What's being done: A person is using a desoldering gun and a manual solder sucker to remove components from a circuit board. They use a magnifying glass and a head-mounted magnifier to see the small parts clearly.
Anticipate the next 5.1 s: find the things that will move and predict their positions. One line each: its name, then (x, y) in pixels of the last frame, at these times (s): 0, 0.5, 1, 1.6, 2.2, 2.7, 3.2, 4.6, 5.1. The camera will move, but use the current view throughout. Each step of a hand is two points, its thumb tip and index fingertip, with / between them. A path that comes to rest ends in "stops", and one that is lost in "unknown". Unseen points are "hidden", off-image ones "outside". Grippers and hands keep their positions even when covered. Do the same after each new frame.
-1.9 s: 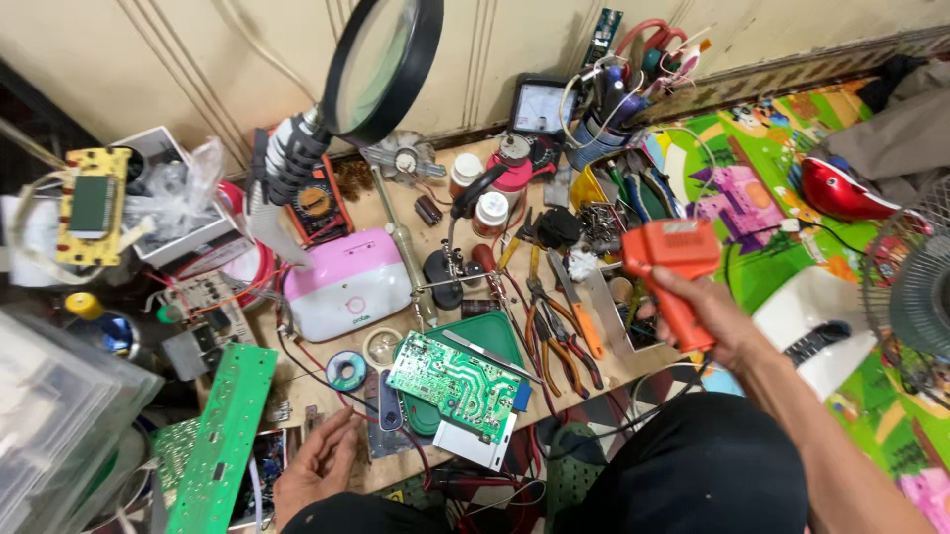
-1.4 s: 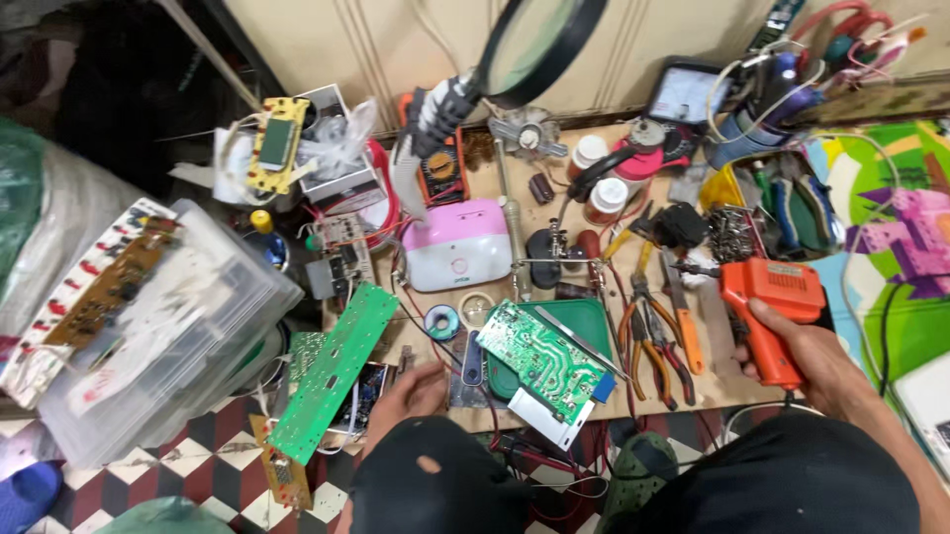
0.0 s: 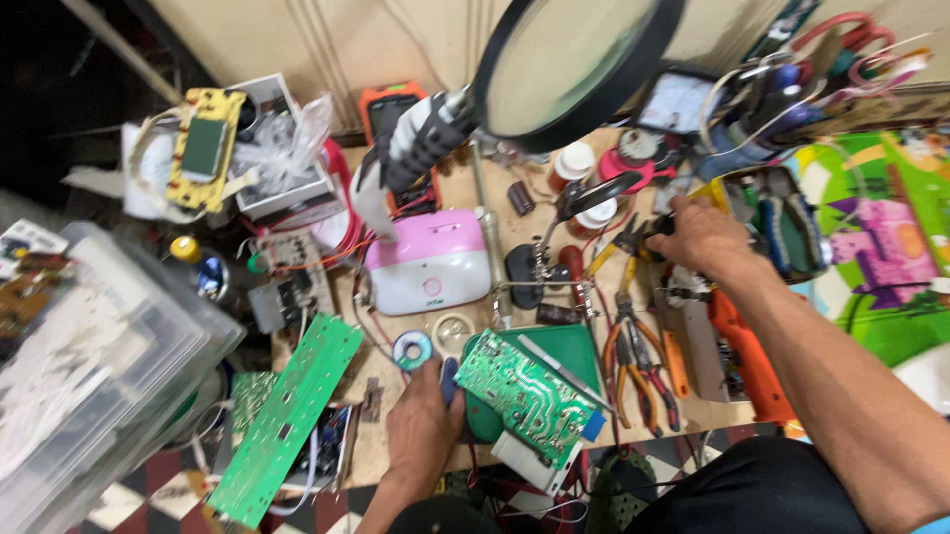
black headlamp with gold rim: (658, 231) (681, 213) (810, 294) (652, 376) (651, 375) (646, 378) stops
small magnifying glass with blue handle: (451, 353) (440, 361) (415, 431) (428, 411) (460, 390) stops
left hand: (461, 392)/(443, 364) (443, 389)/(432, 368) (407, 455)/(417, 432) (421, 430)/(425, 413) (452, 408)/(461, 395) stops
right hand: (645, 242)/(678, 213) (663, 222)/(688, 211) (830, 329)/(825, 294) (635, 401)/(662, 348) (643, 395)/(664, 360) (638, 396)/(661, 363) stops

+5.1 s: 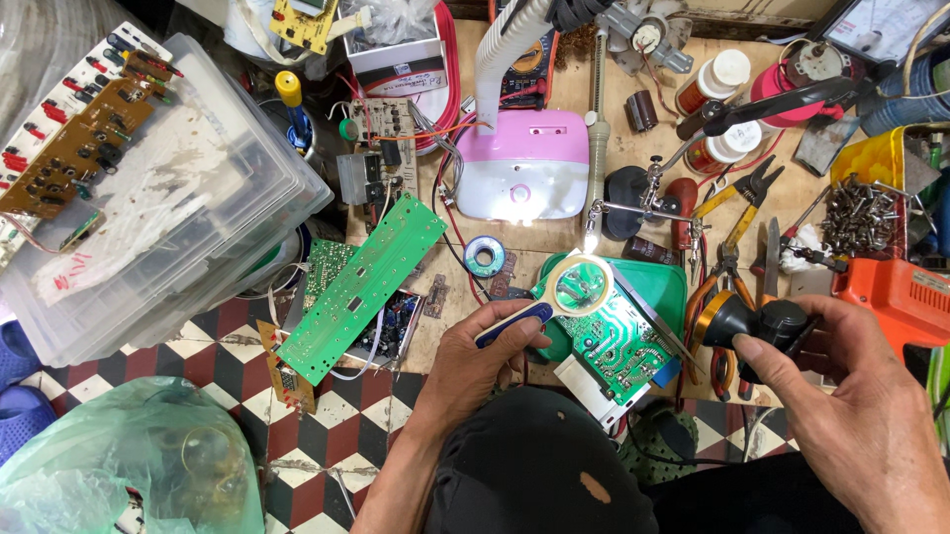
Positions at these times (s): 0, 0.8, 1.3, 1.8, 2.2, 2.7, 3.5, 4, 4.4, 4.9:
black headlamp with gold rim: (753, 325) (752, 324) (750, 322) (748, 321) (711, 310) (703, 308) (695, 306) stops
right hand: (745, 342)/(784, 316) (744, 340)/(785, 317) (743, 339)/(775, 318) (740, 338)/(776, 316) (706, 324)/(735, 300) (701, 321)/(729, 298) (694, 315)/(716, 291) (692, 317)/(714, 295) stops

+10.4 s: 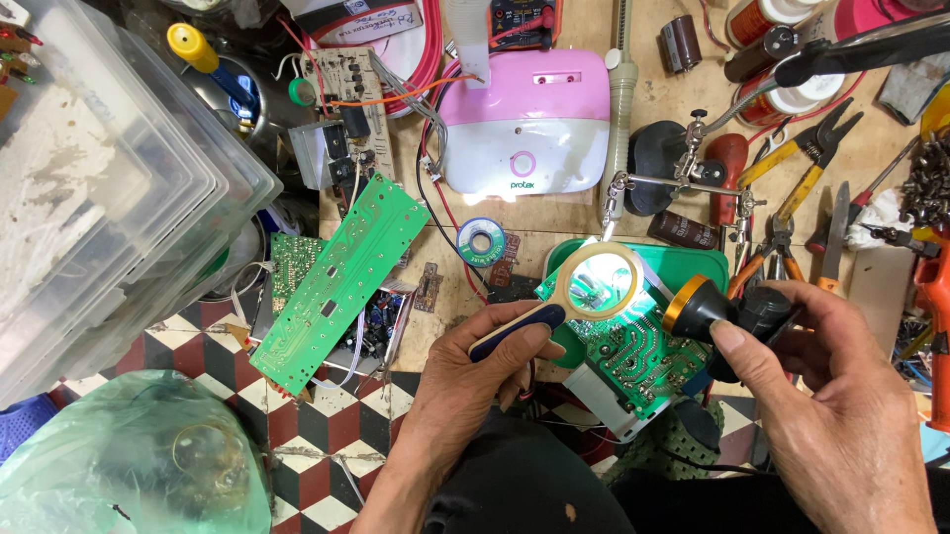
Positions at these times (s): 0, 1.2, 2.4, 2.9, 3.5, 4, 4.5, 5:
black headlamp with gold rim: (726, 313) (721, 312) (713, 252) (707, 252) stops
right hand: (724, 326)/(758, 299) (721, 328)/(757, 297) (724, 228)/(752, 184) (721, 233)/(737, 185) stops

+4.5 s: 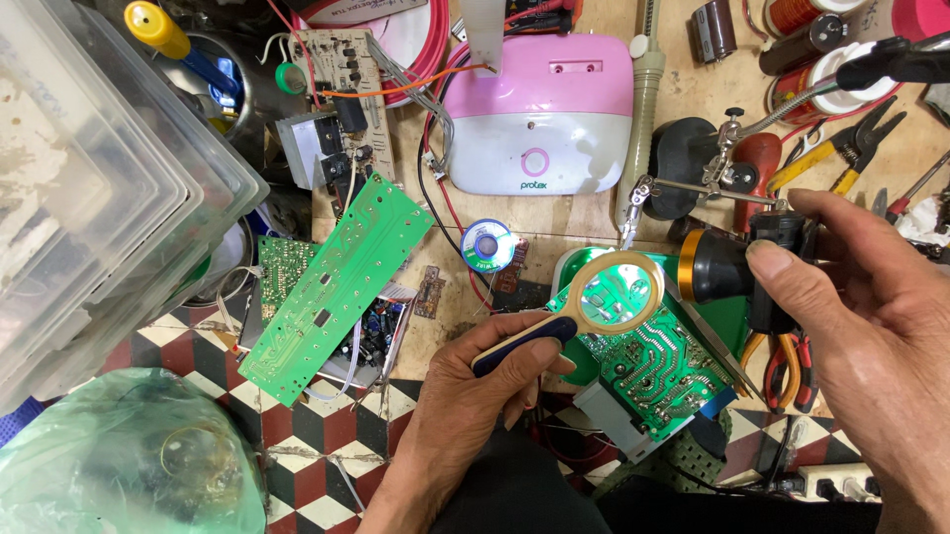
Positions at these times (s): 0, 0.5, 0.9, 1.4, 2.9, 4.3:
black headlamp with gold rim: (745, 267) (744, 266) (744, 266) (739, 265) outside outside
small magnifying glass with blue handle: (577, 316) (578, 316) (578, 316) (577, 315) (456, 296) (480, 229)
left hand: (548, 341)/(559, 321) (549, 341)/(559, 323) (548, 341)/(559, 320) (549, 340)/(561, 320) (444, 339)/(447, 310) (352, 372)/(360, 328)
right hand: (763, 253)/(781, 199) (762, 253)/(782, 199) (761, 251)/(780, 197) (759, 251)/(775, 200) outside outside

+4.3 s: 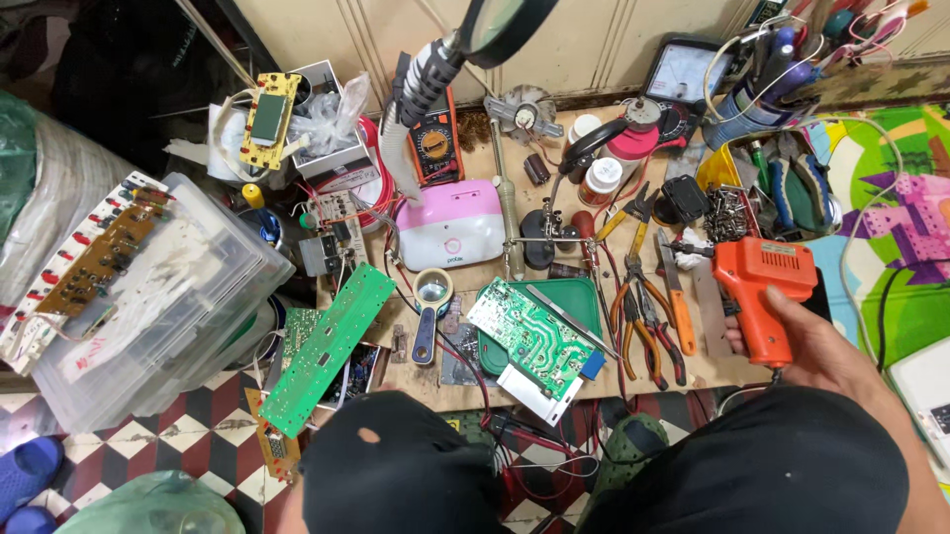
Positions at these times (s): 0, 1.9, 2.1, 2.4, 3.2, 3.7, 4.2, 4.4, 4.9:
orange soldering gun: (762, 286) hidden (837, 388) (840, 343) (603, 330) (592, 324) stops
left hand: (347, 433)/(354, 402) (436, 329)/(436, 321) (447, 339)/(445, 327) (464, 346)/(469, 336) (459, 295)/(462, 289) (482, 296)/(483, 294) stops

